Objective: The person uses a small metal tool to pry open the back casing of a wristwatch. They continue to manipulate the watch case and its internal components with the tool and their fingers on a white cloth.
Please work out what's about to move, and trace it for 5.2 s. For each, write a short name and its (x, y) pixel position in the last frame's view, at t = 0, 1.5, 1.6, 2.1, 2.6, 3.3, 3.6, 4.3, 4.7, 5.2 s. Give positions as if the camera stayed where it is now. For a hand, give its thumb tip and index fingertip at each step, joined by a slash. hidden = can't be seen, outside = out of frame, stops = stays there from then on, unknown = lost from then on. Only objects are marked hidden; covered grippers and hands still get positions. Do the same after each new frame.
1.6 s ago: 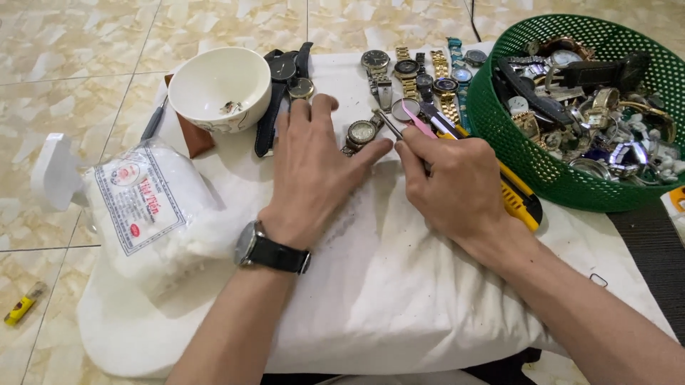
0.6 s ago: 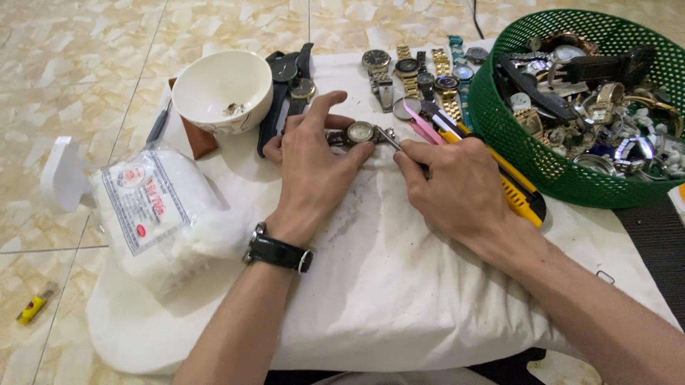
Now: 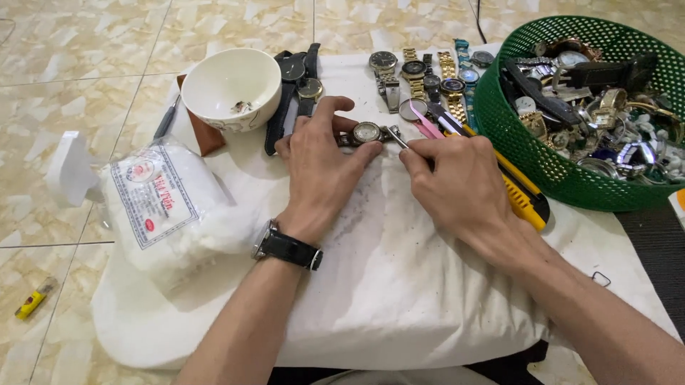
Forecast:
silver wristwatch with pale dial: (366, 133) (370, 136) (369, 136) (367, 138) (368, 139) (367, 135) (370, 133) (372, 136) (367, 119) (384, 140)
small metal tweezers: (400, 141) (410, 138) (404, 139) (398, 141) (394, 133) (391, 131) (395, 129) (390, 131) (398, 124) (404, 120)
left hand: (376, 147)/(355, 107) (383, 149)/(348, 119) (384, 152)/(350, 106) (375, 154)/(352, 101) (380, 155)/(362, 104) (378, 148)/(355, 110) (382, 151)/(361, 106) (380, 150)/(346, 93) (371, 123)/(351, 84) (392, 158)/(358, 115)
right hand: (411, 155)/(410, 162) (424, 154)/(416, 167) (415, 154)/(406, 170) (412, 152)/(409, 168) (407, 148)/(396, 141) (410, 142)/(393, 144) (411, 142)/(401, 151) (405, 143)/(399, 152) (409, 142)/(403, 151) (414, 135)/(404, 147)

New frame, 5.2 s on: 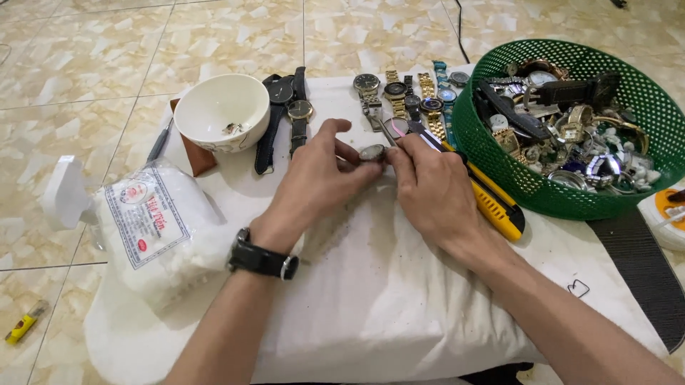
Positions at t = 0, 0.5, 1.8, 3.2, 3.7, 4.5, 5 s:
small metal tweezers: (387, 134) (386, 132) (383, 134) (387, 148) stops
left hand: (378, 170)/(345, 129) (386, 168)/(355, 145) (377, 169)/(357, 143) (367, 159)/(363, 143) (367, 161)/(362, 146) (368, 163)/(361, 138) (374, 161)/(363, 141)
right hand: (397, 148)/(388, 159) (393, 147)/(389, 158) (395, 147)/(387, 161) (398, 158)/(401, 165) stops

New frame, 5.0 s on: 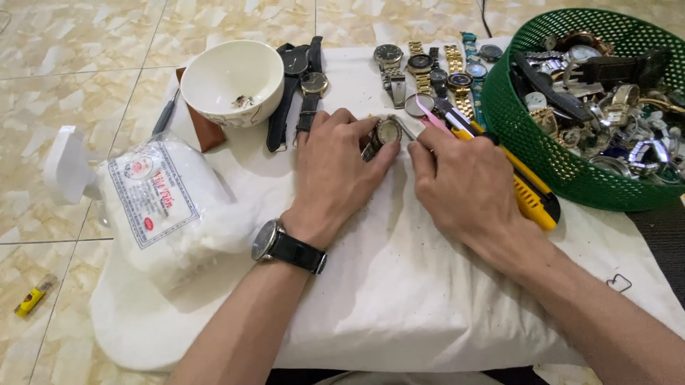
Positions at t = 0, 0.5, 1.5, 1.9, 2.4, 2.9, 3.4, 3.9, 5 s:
silver wristwatch with pale dial: (387, 132) (388, 130) (387, 124) (386, 126) (379, 121) (379, 123) (379, 123) (381, 120) (384, 121)
small metal tweezers: (407, 129) (399, 135) (397, 129) (406, 127) (397, 136) (399, 131) (398, 132) (394, 142) (404, 129)
right hand: (420, 144)/(415, 153) (411, 148)/(409, 157) (409, 140)/(399, 159) (418, 140)/(409, 153) (412, 152)/(405, 166) (413, 139)/(407, 154) (413, 140)/(406, 155) (409, 158)/(407, 166) (419, 140)/(413, 154)

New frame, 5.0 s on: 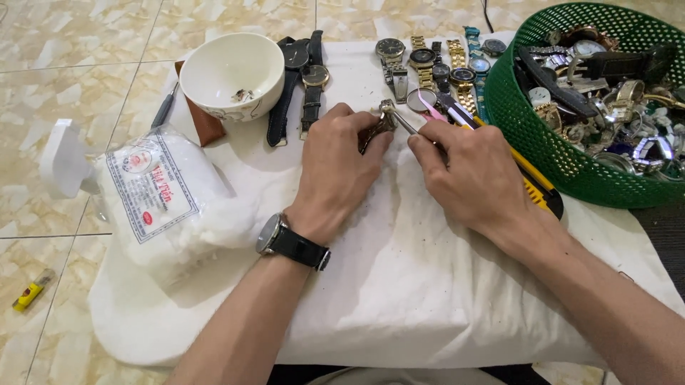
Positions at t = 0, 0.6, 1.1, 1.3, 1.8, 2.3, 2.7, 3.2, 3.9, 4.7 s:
small metal tweezers: (406, 124) (397, 123) (403, 125) (403, 122) (411, 126) (403, 121) (400, 120) (399, 123) (401, 127) (392, 128)
left hand: (388, 136)/(381, 123) (388, 120)/(373, 130) (391, 120)/(377, 141) (394, 122)/(379, 144) (395, 124)/(381, 143) (393, 119)/(379, 142) (387, 117)/(377, 143) (392, 133)/(375, 134) (381, 131)/(356, 102) (373, 135)/(342, 89)
right hand: (421, 135)/(414, 150) (410, 134)/(406, 151) (419, 140)/(416, 163) (417, 140)/(414, 166) (429, 131)/(428, 149) (410, 136)/(414, 158) (413, 134)/(423, 150) (414, 133)/(422, 150) (411, 138)/(425, 148) (401, 133)/(418, 156)

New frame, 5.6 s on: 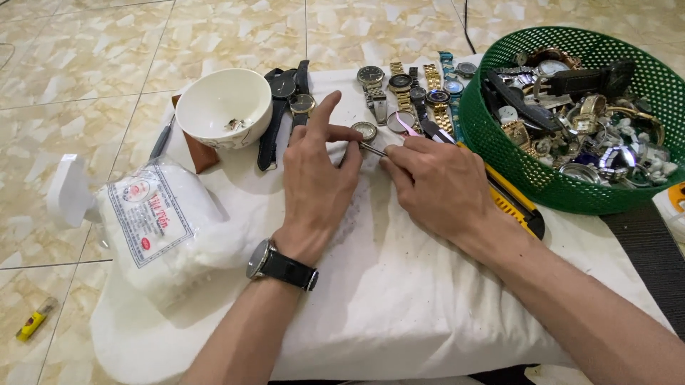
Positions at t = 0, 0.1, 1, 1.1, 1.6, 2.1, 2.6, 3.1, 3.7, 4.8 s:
small metal tweezers: (375, 151) (373, 151) (382, 150) (381, 150) (384, 150) (384, 148) (383, 146) (386, 145) stops
left hand: (351, 148)/(341, 94) (351, 148)/(338, 96) (357, 152)/(348, 95) (357, 150)/(346, 97) (357, 147)/(355, 100) (348, 142)/(349, 106) (354, 140)/(346, 106) (367, 143)/(339, 104) (359, 137)/(346, 111) (357, 143)/(339, 108)
right hand: (385, 155)/(401, 177) (382, 158)/(400, 178) (391, 157)/(390, 154) (391, 157)/(390, 156) (395, 156)/(395, 156) (393, 152)/(395, 155) (396, 153)/(393, 154) (396, 150)/(393, 154) (396, 152)/(396, 157) (397, 147)/(394, 150)

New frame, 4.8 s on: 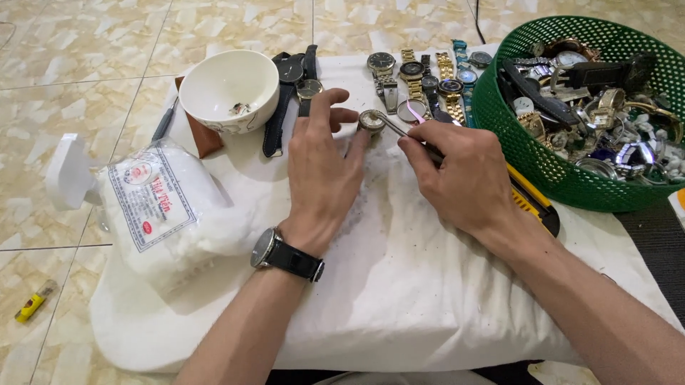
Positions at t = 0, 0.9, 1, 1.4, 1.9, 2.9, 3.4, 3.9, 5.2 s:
small metal tweezers: (398, 130) (389, 140) (391, 141) (386, 141) (390, 139) (392, 142) (386, 137) (390, 141) (405, 131)
left hand: (366, 133)/(348, 95) (372, 141)/(350, 110) (371, 143)/(350, 114) (369, 141)/(349, 116) (369, 140)/(345, 113) (371, 143)/(347, 115) (375, 144)/(350, 114) (374, 143)/(351, 114) (368, 138)/(348, 113)
right hand: (408, 138)/(404, 141) (399, 147)/(405, 159) (402, 150)/(405, 162) (398, 147)/(401, 158) (412, 157)/(420, 156) (409, 161)/(417, 157) (399, 153)/(409, 159) (408, 160)/(415, 158) (419, 148)/(411, 135)

